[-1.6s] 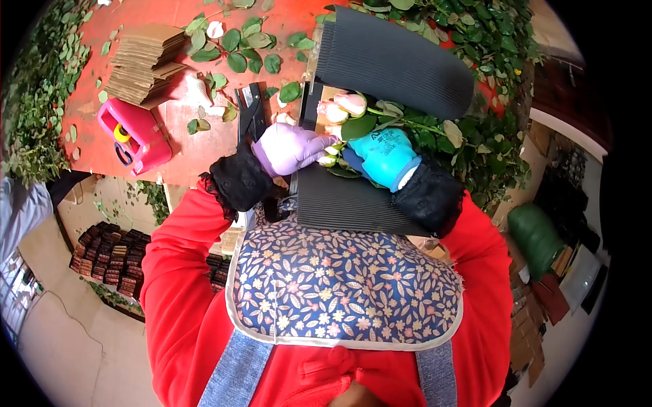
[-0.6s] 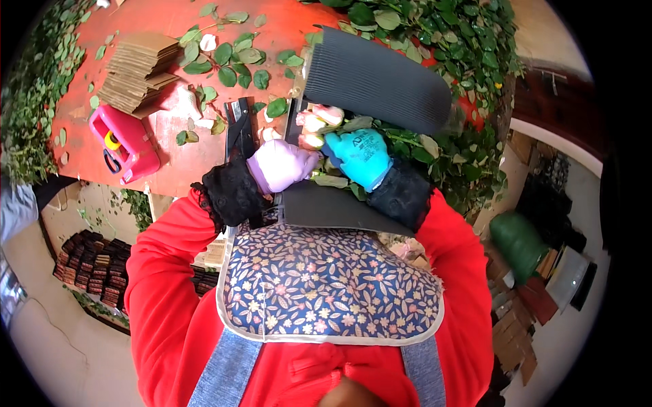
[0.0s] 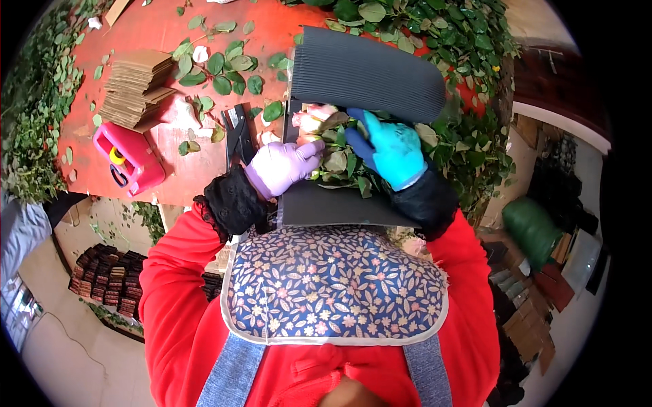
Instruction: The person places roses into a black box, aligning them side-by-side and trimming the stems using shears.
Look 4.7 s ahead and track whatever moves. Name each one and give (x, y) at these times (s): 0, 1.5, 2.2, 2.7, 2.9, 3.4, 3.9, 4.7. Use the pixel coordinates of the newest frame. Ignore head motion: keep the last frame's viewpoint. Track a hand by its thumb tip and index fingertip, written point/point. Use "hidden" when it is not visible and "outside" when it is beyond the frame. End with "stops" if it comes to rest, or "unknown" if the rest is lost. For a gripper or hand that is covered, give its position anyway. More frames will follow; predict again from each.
pink rose with leafy stem: (341, 118) (347, 126) (367, 124) (330, 117) (328, 116) (319, 116) (317, 116) (332, 116)
left hand: (305, 168)/(313, 158) (309, 168)/(322, 138) (308, 160)/(321, 133) (304, 168)/(316, 140) (301, 167)/(317, 143) (300, 170)/(316, 142) (295, 169)/(312, 121) (250, 153)/(258, 134)
right hand: (353, 136)/(355, 111) (343, 124)/(351, 116) (364, 124)/(367, 123) (341, 115)/(340, 104) (339, 118)/(338, 109) (332, 117)/(332, 107) (330, 116)/(333, 111) (331, 129)/(336, 106)

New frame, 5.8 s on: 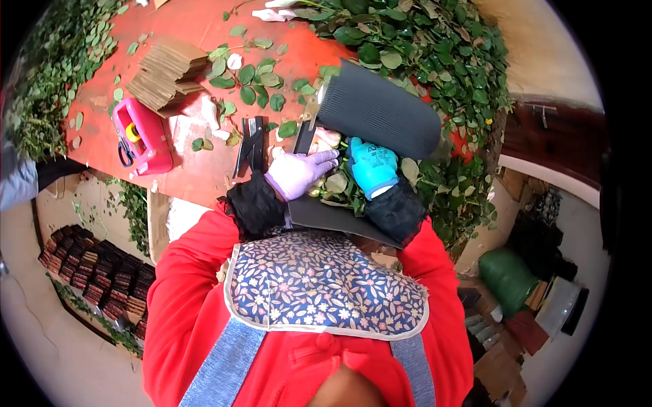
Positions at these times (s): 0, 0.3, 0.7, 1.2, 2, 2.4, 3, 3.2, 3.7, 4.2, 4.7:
black corrugated wrapping sheet: (379, 109) (379, 109) (379, 109) (359, 210) (331, 179) (334, 200) stops
brown cardboard rectangle: hidden hidden hidden hidden (160, 80) (166, 89) (160, 113) (301, 135) (325, 171) (316, 172) (319, 170)
left hand: (319, 173)/(334, 159) (319, 175)/(337, 150) (310, 168)/(324, 149) (301, 169)/(314, 153) (188, 77)/(154, 74) (164, 98)/(138, 82) (161, 144)/(164, 129) (282, 168)/(286, 164) (315, 186)/(310, 178) (305, 173)/(296, 174) (314, 177)/(309, 164)
right hand: (355, 152)/(358, 145) (348, 151)/(351, 145) (429, 116)/(440, 99) (397, 128)/(381, 117) (329, 186)/(329, 159) (331, 185)/(331, 160) (331, 185)/(331, 159) (333, 185)/(332, 156) (338, 188)/(333, 155) (328, 187)/(325, 144) (330, 188)/(327, 146)

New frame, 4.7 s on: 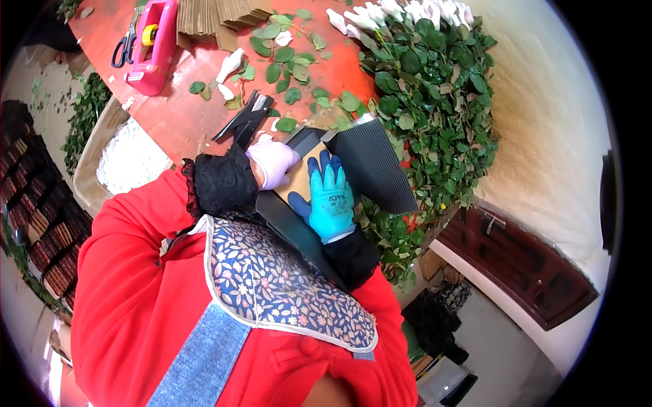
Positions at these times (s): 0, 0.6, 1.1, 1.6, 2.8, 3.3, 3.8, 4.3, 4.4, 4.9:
black corrugated wrapping sheet: (311, 214) (323, 215) (337, 202) stops
brown cardboard rectangle: (302, 177) (334, 177) stops
long-stemmed leafy rose: hidden hidden hidden (351, 94) (517, 263) (319, 214) (337, 224) stops
white mesh bud sleeve: hidden hidden hidden (301, 84) hidden (279, 187) (291, 198) stops
left hand: (286, 180)/(287, 165) (281, 175)/(309, 146) (275, 175)/(297, 147) (299, 171)/(303, 159) (288, 174)/(305, 163) (290, 175)/(311, 160) (285, 197)/(305, 162) (282, 198)/(301, 162) (283, 199)/(301, 164) (282, 201)/(301, 170)
right hand: (294, 196)/(313, 160) (284, 231)/(292, 195) (361, 184)/(365, 165) (365, 110)/(364, 103) (511, 263)/(526, 241) (327, 231)/(331, 214) (338, 230)/(345, 215) (418, 153)/(423, 139) (429, 101)/(434, 92) (383, 122)/(386, 114)

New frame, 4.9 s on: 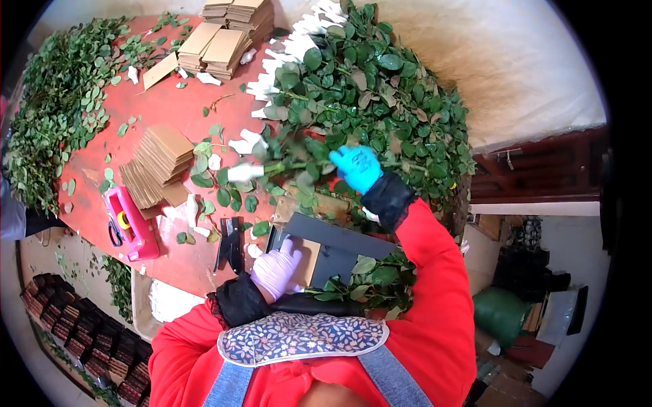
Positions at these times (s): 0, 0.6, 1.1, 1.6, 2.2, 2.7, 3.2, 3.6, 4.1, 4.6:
long-stemmed leafy rose: (290, 166) (286, 175) (282, 196) (356, 231) (331, 275) (330, 279) (321, 280) stops
long-stemmed leafy rose: (290, 148) (310, 144) (291, 173) (393, 193) (340, 265) (343, 266) (373, 277) (337, 267) (339, 270) (330, 267)
white mesh bud sleeve: (244, 147) (258, 132) (253, 171) (324, 145) (301, 249) (304, 249) (323, 255) (286, 248) hidden hidden
white mesh bud sleeve: (244, 173) (242, 176) (244, 194) (268, 205) (292, 267) (294, 271) (298, 275) stops
left hand: (294, 286)/(294, 255) (294, 286)/(297, 249) (299, 283)/(302, 249) (297, 279)/(297, 242) (294, 280)/(294, 231) (287, 283)/(297, 267) (291, 277)/(297, 272) (290, 278)/(295, 272) (285, 274)/(291, 270) (288, 278)/(298, 265)
right hand: (341, 165)/(338, 157) (366, 161)/(352, 143) (336, 192)/(340, 187) (424, 234)/(417, 223) (390, 283)/(389, 279) (390, 286)/(384, 278) (421, 289)/(412, 269) (386, 271)/(385, 267) (367, 279)/(365, 267) (369, 292)/(364, 274)

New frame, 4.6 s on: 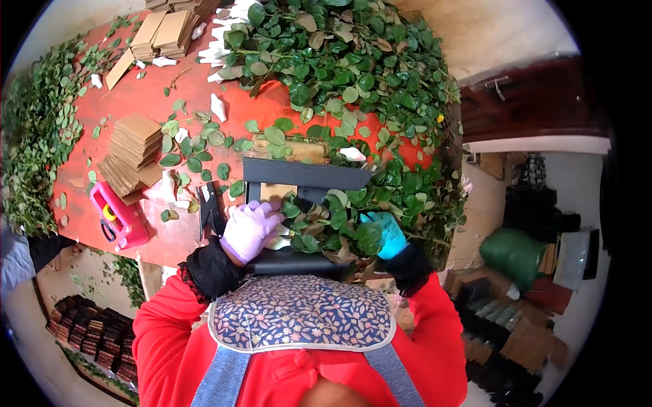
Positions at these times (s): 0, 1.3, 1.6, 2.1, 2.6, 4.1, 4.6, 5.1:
long-stemmed leafy rose: hidden (508, 107) (326, 148) (511, 169) (322, 198) (313, 203) stops
long-stemmed leafy rose: hidden hidden hidden hidden hidden (300, 19) (324, 39) (524, 199)
white mesh bud sleeve: hidden hidden hidden hidden hidden hidden (284, 4) (546, 101)
left hand: (274, 233)/(282, 218) (285, 222)/(287, 215) (287, 213)/(286, 206) (287, 213)/(286, 204) (278, 227)/(287, 210) (275, 236)/(287, 210) (275, 232)/(285, 210) (275, 223)/(289, 199)
right hand: (366, 238)/(358, 219) (552, 110)/(543, 90) (376, 150)/(365, 137) (571, 171)/(558, 141) (354, 204)/(351, 200) (327, 31)/(325, 18) (370, 66)/(371, 52) (520, 203)/(497, 180)

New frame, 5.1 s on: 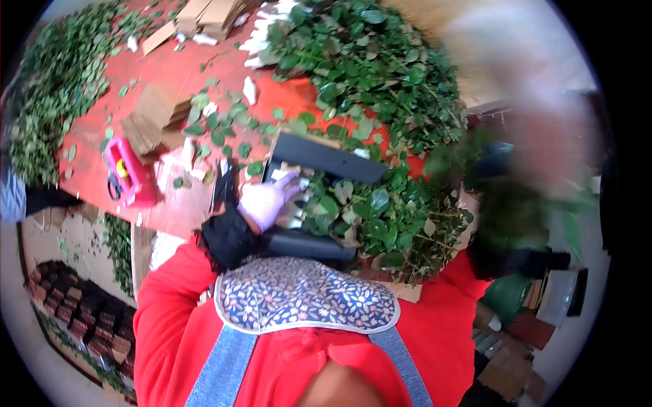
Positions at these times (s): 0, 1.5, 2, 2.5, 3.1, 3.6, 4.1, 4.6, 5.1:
long-stemmed leafy rose: (514, 188) (304, 176) (308, 177) (302, 179) (314, 178) stops
white mesh bud sleeve: (535, 112) (264, 169) (274, 173) (227, 185) (242, 216) hidden hidden hidden hidden
white mesh bud sleeve: (291, 211) (291, 211) (291, 211) (291, 211) (291, 211) (285, 206) (218, 194) hidden hidden
left hand: (284, 206)/(301, 185) (242, 161)/(250, 166) (271, 175)/(268, 165) (223, 159)/(227, 159) (252, 185)/(249, 188) (274, 213)/(260, 203) (195, 200)/(193, 204) (245, 223)/(245, 210) (268, 212)/(268, 203)
right hand: (511, 197)/(492, 174) (305, 169)/(304, 170) (306, 181)/(314, 186) (307, 180)/(306, 174) (310, 193)/(310, 174) (315, 218)/(313, 204) (316, 211)/(313, 203) (331, 208)/(322, 193) (304, 226)/(314, 224)

